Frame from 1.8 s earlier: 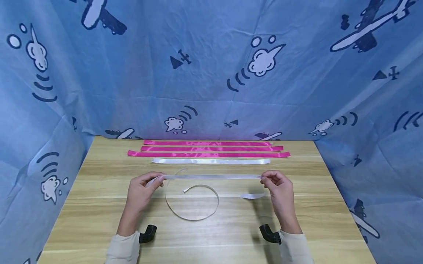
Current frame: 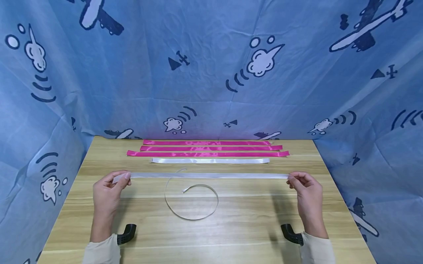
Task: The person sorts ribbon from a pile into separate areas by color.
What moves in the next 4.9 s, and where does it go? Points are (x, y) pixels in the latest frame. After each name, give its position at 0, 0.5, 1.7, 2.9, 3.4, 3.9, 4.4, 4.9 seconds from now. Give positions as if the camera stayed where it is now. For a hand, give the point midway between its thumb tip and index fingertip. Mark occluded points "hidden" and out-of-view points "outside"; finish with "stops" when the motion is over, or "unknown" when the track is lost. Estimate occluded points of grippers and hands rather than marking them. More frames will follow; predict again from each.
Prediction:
white satin ribbon: (210, 175) (209, 176) (208, 174) (208, 165) (209, 165) stops
left hand: (137, 173) (130, 173) (125, 171) (144, 160) (148, 161) (150, 165) (148, 167) (142, 167)
right hand: (296, 174) (299, 175) (304, 174) (286, 163) (283, 164) (283, 168) (285, 170) (291, 167)

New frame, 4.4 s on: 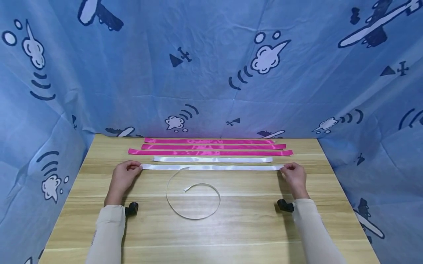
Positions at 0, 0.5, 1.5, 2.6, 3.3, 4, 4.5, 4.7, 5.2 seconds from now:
white satin ribbon: (196, 219) (196, 219) (196, 219) (196, 222) (196, 221) (197, 216) (199, 207) (201, 202) (204, 190)
left hand: (149, 166) (144, 166) (169, 189) (196, 218) (196, 219) (195, 218) (192, 210) (189, 205) (180, 193)
right hand: (289, 169) (295, 167) (250, 185) (209, 218) (209, 223) (213, 215) (223, 204) (228, 199) (244, 186)

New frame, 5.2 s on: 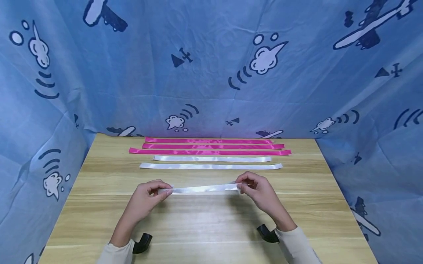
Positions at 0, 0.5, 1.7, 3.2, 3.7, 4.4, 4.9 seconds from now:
white satin ribbon: (204, 188) (205, 185) (207, 180) (212, 179) (212, 178) stops
left hand: (180, 190) (168, 185) (146, 178) (136, 177) (135, 176) (141, 172) (145, 172)
right hand: (243, 184) (254, 182) (279, 181) (303, 174) (304, 176) (296, 176) (290, 175)

